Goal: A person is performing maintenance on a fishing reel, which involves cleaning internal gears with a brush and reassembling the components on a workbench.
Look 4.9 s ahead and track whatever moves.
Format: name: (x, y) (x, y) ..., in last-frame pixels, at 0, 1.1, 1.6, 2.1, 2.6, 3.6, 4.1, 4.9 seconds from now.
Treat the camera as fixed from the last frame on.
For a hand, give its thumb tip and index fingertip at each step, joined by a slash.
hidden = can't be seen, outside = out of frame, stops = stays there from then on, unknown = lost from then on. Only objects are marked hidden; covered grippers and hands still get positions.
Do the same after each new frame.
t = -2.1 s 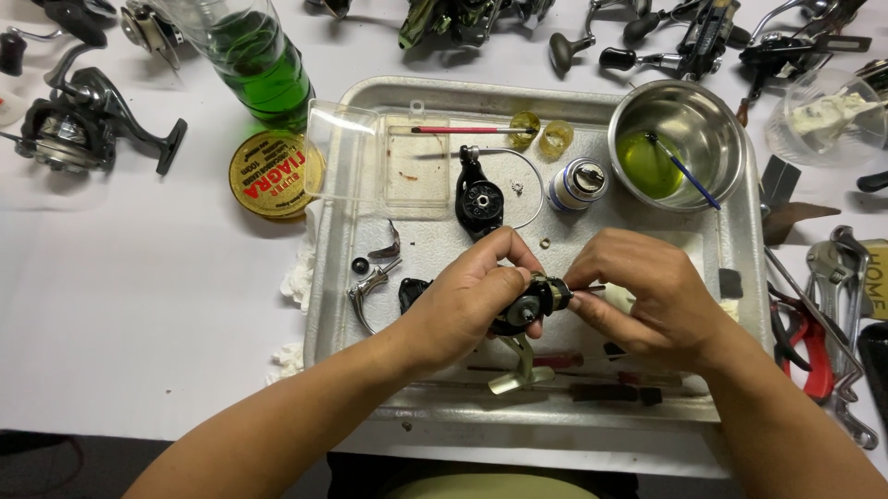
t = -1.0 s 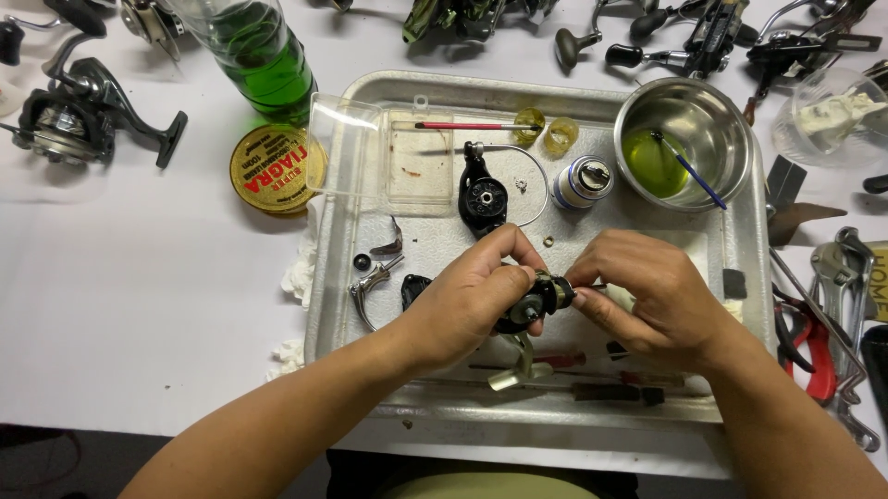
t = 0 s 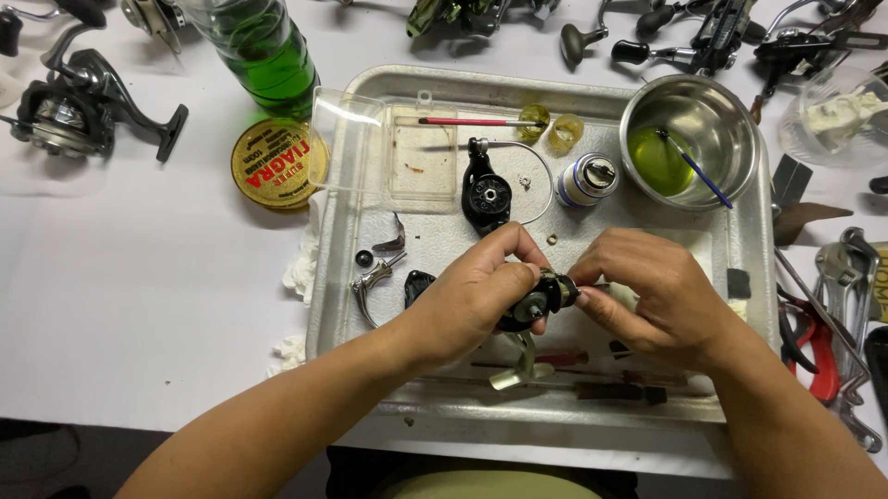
left hand: (535, 273)/(552, 275) (536, 267)/(537, 279) (540, 265)/(538, 277) (542, 274)/(547, 279) (551, 270)/(556, 283) (531, 258)/(547, 275) (538, 245)/(547, 279) (547, 274)/(557, 275)
right hand: (571, 286)/(567, 292) (573, 295)/(571, 292) (572, 292)/(570, 288) (588, 293)/(578, 294) (599, 296)/(595, 306) (719, 270)/(654, 265) (792, 282)/(679, 270) (803, 268)/(688, 262)

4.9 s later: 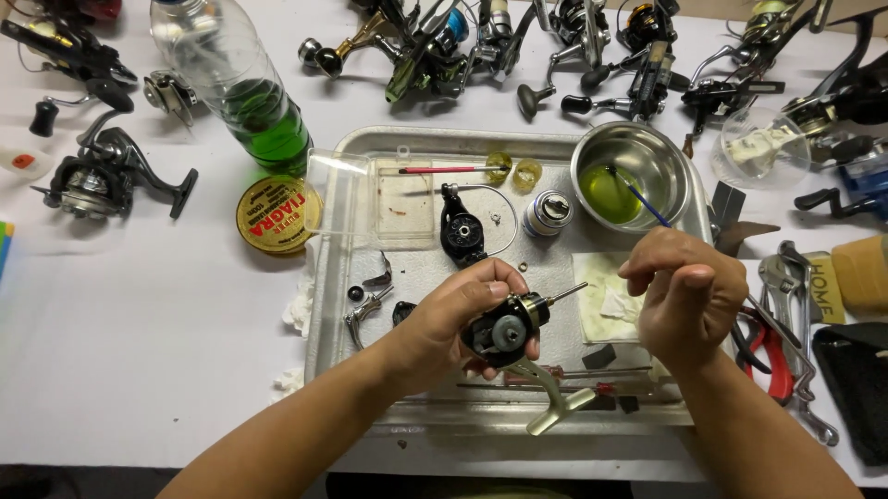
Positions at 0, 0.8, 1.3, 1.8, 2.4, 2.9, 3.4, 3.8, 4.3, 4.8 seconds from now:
fishing reel body with shaft and silver foot: (506, 331) (498, 300) (464, 248) (433, 228) (314, 224) (276, 322) (308, 328) (446, 292) (513, 262) (529, 277)
reel side cover, black inside and metallic outside: (402, 312) (402, 312) (402, 312) (402, 312) (402, 312) (402, 312) (435, 334) (568, 305) (588, 266) (547, 275)
left hand: (508, 294)/(520, 295) (465, 269)/(494, 246) (422, 255)/(441, 209) (393, 238)/(403, 194) (272, 248)/(265, 196) (230, 351)/(238, 297) (263, 341)/(278, 297) (408, 275)/(430, 257) (484, 261)/(483, 242) (514, 295)/(505, 268)
right hand: (703, 274)/(629, 277) (710, 289)/(635, 281) (704, 282)/(634, 276) (692, 282)/(634, 281) (518, 299)/(524, 301) (390, 363)/(409, 295) (433, 365)/(421, 321) (561, 334)/(542, 281) (618, 275)/(576, 247) (532, 311)/(562, 276)

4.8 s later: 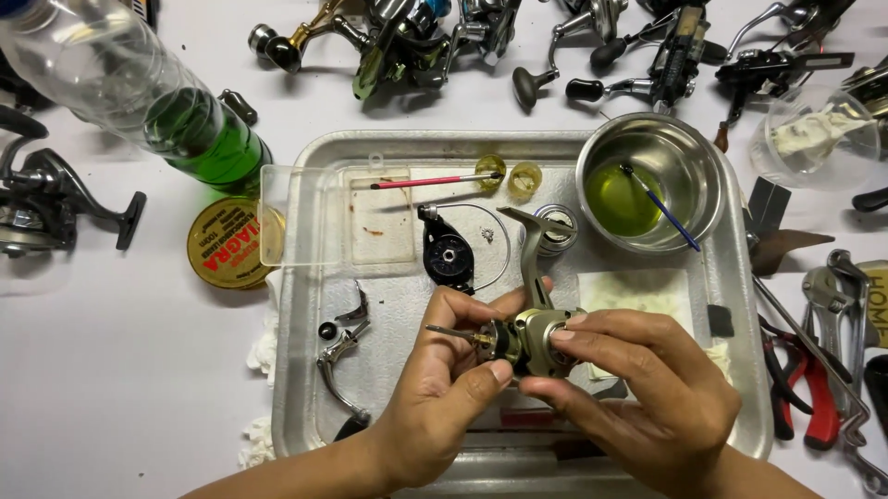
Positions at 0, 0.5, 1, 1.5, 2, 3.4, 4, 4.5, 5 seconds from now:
fishing reel body with shaft and silver foot: (524, 341) (530, 361) (518, 349) (509, 338) (506, 344) (541, 376) (545, 379) stops
reel side cover, black inside and metallic outside: (547, 341) (579, 354) (583, 353) (589, 324) (589, 319) (560, 372) stops
left hand: (504, 366)/(495, 327) (501, 380)/(490, 345) (486, 367)/(475, 330) (483, 356)/(471, 319) (502, 374)/(476, 340) (526, 403)/(514, 357) stops
right hand: (529, 380)/(566, 339) (560, 402)/(595, 335) (624, 384)/(597, 324) (632, 306)/(581, 309) (602, 308)/(577, 286) (546, 398)/(553, 338) (544, 405)/(554, 345) (542, 401)/(560, 345) (544, 400)/(567, 343)

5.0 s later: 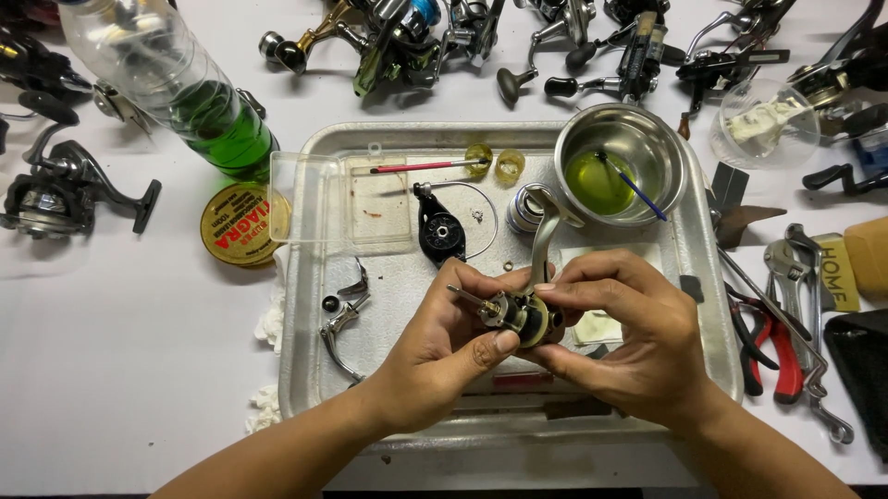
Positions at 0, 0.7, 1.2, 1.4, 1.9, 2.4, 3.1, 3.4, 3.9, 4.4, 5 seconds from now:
reel side cover, black inside and metallic outside: (547, 322) (550, 324) (548, 325) (550, 327) (548, 323) (581, 319) (550, 333) (544, 331) (531, 323) (527, 334) (524, 328)
left hand: (509, 339)/(499, 304) (509, 335)/(502, 299) (504, 336)/(501, 299) (504, 336)/(500, 297) (499, 329)/(495, 293) (501, 335)/(497, 298) (505, 340)/(504, 300) (504, 343)/(495, 307) (510, 340)/(494, 300) (514, 349)/(495, 312) (521, 355)/(515, 293)
right hand: (526, 342)/(544, 286) (536, 347)/(550, 288) (535, 346)/(550, 288) (532, 348)/(550, 290) (532, 342)/(548, 287) (567, 340)/(593, 282) (532, 345)/(553, 300) (529, 345)/(550, 298) (548, 336)/(570, 300) (534, 346)/(559, 334) (534, 337)/(531, 319)

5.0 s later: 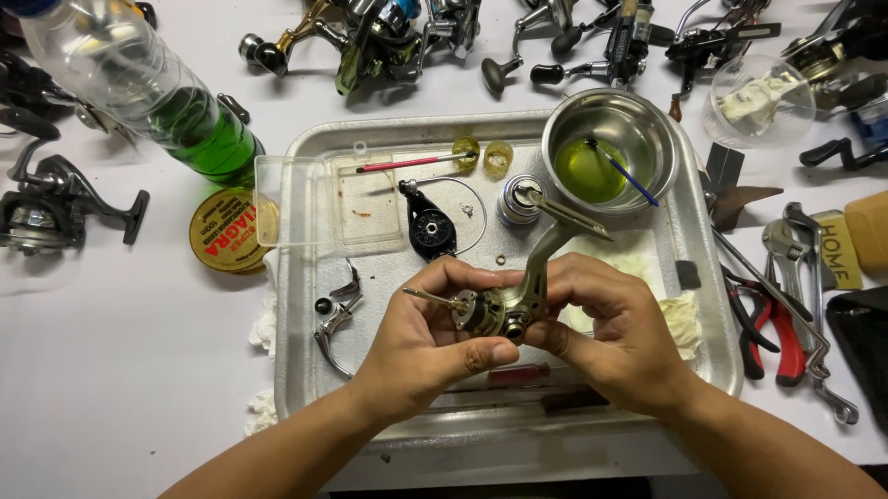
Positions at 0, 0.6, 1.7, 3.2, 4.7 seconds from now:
fishing reel body with shaft and silver foot: (508, 313) (486, 291) (379, 244) (398, 265) (423, 283)
reel side cover, black inside and metallic outside: (512, 323) (493, 298) (380, 249) (400, 270) (425, 287)
left hand: (509, 351)/(501, 289) (490, 322)/(480, 273) (356, 225)/(372, 200) (368, 258)/(391, 232) (404, 270)/(424, 258)
right hand: (523, 332)/(520, 313) (536, 310)/(526, 289) (508, 308)/(510, 303) (446, 273)/(449, 272) (438, 284)/(449, 275)

